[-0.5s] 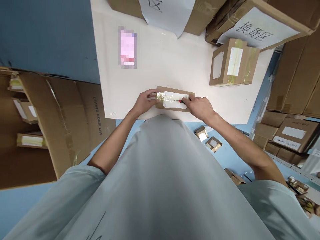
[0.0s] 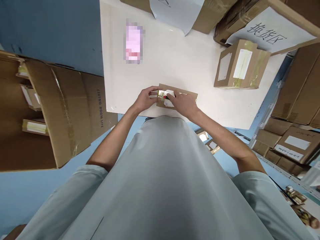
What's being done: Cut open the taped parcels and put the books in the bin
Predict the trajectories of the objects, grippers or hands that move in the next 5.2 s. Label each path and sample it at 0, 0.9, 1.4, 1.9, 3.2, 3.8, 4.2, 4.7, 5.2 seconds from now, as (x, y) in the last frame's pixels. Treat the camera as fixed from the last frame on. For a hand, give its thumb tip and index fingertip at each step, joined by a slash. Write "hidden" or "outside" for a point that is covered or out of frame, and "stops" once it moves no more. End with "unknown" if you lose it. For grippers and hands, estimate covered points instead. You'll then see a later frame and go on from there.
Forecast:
small taped cardboard parcel: (177, 97) (181, 102) (180, 101) (175, 102) (183, 104) (183, 104) (184, 105) (185, 105) (190, 107)
red and black utility knife: (167, 97) (201, 109) (199, 109) (201, 108) (202, 104) (176, 111) (174, 116) (172, 119) (206, 118)
left hand: (165, 99)/(163, 90) (166, 101)/(166, 92) (167, 100)/(166, 93) (164, 98)/(158, 91) (174, 92)/(174, 88) (176, 95)/(176, 94) (175, 97)/(176, 96) (175, 96)/(176, 95) (194, 104)/(198, 100)
right hand: (176, 102)/(168, 95) (210, 113)/(203, 109) (200, 110)/(197, 108) (201, 110)/(195, 107) (200, 106)/(198, 102) (175, 114)/(177, 105) (176, 122)/(177, 113) (175, 128)/(175, 120) (206, 121)/(204, 113)

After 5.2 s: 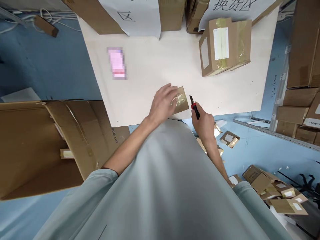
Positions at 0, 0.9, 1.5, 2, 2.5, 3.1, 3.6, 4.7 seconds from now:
small taped cardboard parcel: (174, 101) (170, 98) (171, 99) (170, 100) (171, 101) (171, 100) (163, 102) (165, 104)
red and black utility knife: (194, 108) (187, 100) (191, 109) (188, 101) (189, 104) (188, 101) (194, 105) hidden
left hand: (176, 98)/(180, 93) (184, 99)/(184, 96) (183, 100)/(183, 97) (182, 102)/(183, 97) (183, 101)/(184, 98) (182, 101)/(183, 97) (165, 106)/(166, 98) (151, 107)/(152, 100)
right hand: (194, 111)/(193, 104) (189, 103)/(188, 97) (193, 112)/(192, 105) (190, 105)/(189, 98) (192, 108)/(190, 103) (192, 108)/(189, 105) (194, 109)/(194, 102) unknown

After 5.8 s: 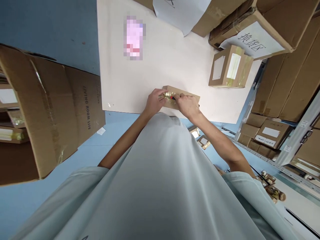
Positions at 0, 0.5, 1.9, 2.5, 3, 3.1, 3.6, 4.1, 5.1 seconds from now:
small taped cardboard parcel: (180, 99) (181, 99) (175, 100) (170, 94) (171, 95) (175, 95) (179, 99) stops
red and black utility knife: (174, 97) (195, 105) (191, 108) (188, 108) (190, 100) (193, 99) (195, 103) (172, 107) (167, 109)
left hand: (166, 100)/(168, 92) (166, 98)/(166, 91) (164, 95)/(158, 89) (147, 90)/(145, 85) (155, 95)/(157, 85) (160, 97)/(162, 87) (172, 87)/(172, 85) (173, 94)/(172, 91) (170, 94)/(170, 91)
right hand: (179, 100)/(176, 98) (192, 106)/(189, 105) (193, 108)/(187, 106) (188, 108)/(182, 105) (188, 101)/(184, 96) (193, 99)/(189, 94) (194, 103)/(191, 101) (169, 109)/(167, 108) (168, 112)/(168, 111)

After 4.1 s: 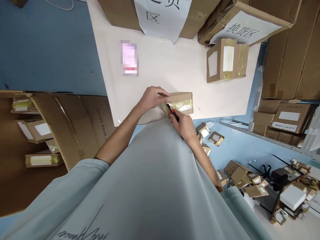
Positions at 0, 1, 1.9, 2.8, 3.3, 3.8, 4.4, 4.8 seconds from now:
red and black utility knife: (174, 113) (169, 115) (175, 118) (176, 125) (200, 112) (197, 107) (194, 106) (195, 110)
left hand: (172, 100)/(170, 97) (170, 100)/(170, 98) (172, 99)/(169, 97) (171, 101)/(169, 98) (194, 106)/(193, 104) (191, 105)/(190, 102) (190, 104)/(191, 102) (189, 105)/(191, 103)
right hand: (171, 115)/(170, 114) (170, 118)/(171, 116) (176, 120)/(175, 118) (177, 126)/(174, 119) (200, 113)/(198, 107) (197, 108)/(194, 104) (194, 108)/(196, 103) (196, 112)/(195, 111)

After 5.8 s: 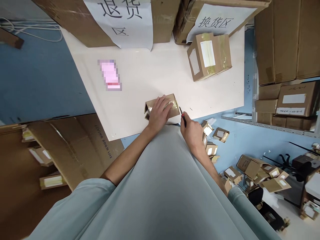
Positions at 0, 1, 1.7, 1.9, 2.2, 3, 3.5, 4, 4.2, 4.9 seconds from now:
small taped cardboard parcel: (162, 107) (148, 114) (171, 103) (172, 102) (171, 106) (170, 100) (169, 100) (173, 109) stops
red and black utility knife: (183, 117) (189, 108) stops
small pink book: hidden hidden hidden hidden hidden hidden hidden hidden (185, 91) (193, 92)
white translucent wrapping sleeve: hidden hidden hidden (181, 106) (179, 107) (185, 98) (191, 98) (209, 94) (253, 80) (266, 85)
left hand: (171, 108)/(174, 105) (139, 123)/(140, 114) (154, 108)/(152, 107) (157, 106)/(158, 111) (159, 117)/(155, 103) (169, 103)/(165, 104) (169, 101)/(167, 102) (164, 94)/(161, 89) (166, 86)/(158, 85) (162, 85)/(156, 82)
right hand: (183, 120)/(184, 113) (161, 104)/(163, 111) (187, 101)/(185, 102) (185, 100)/(181, 100) (183, 102)/(185, 90) (183, 88)/(181, 94) (181, 89)/(180, 94) (189, 85)/(189, 90) (201, 83)/(194, 88) (201, 95)/(191, 90)

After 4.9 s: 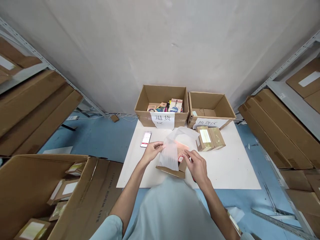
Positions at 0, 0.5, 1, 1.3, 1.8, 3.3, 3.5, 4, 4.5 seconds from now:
small pink book: (182, 153) (192, 155) (196, 146) (186, 148) (181, 155) (181, 144) (177, 142) (169, 140) (174, 103)
left hand: (167, 147)/(166, 145) (165, 152)/(166, 150) (178, 152)/(182, 154) (179, 151)/(179, 149) (173, 152)/(175, 149) (176, 146)/(174, 142) (172, 143)/(170, 140) (171, 138)/(171, 137) (165, 116)/(163, 110)
right hand: (185, 155)/(182, 152) (198, 157)/(202, 162) (202, 154)/(205, 160) (192, 156)/(195, 160) (191, 152)/(192, 146) (187, 145)/(190, 145) (180, 150)/(182, 149) (172, 150)/(170, 148) (181, 117)/(182, 115)

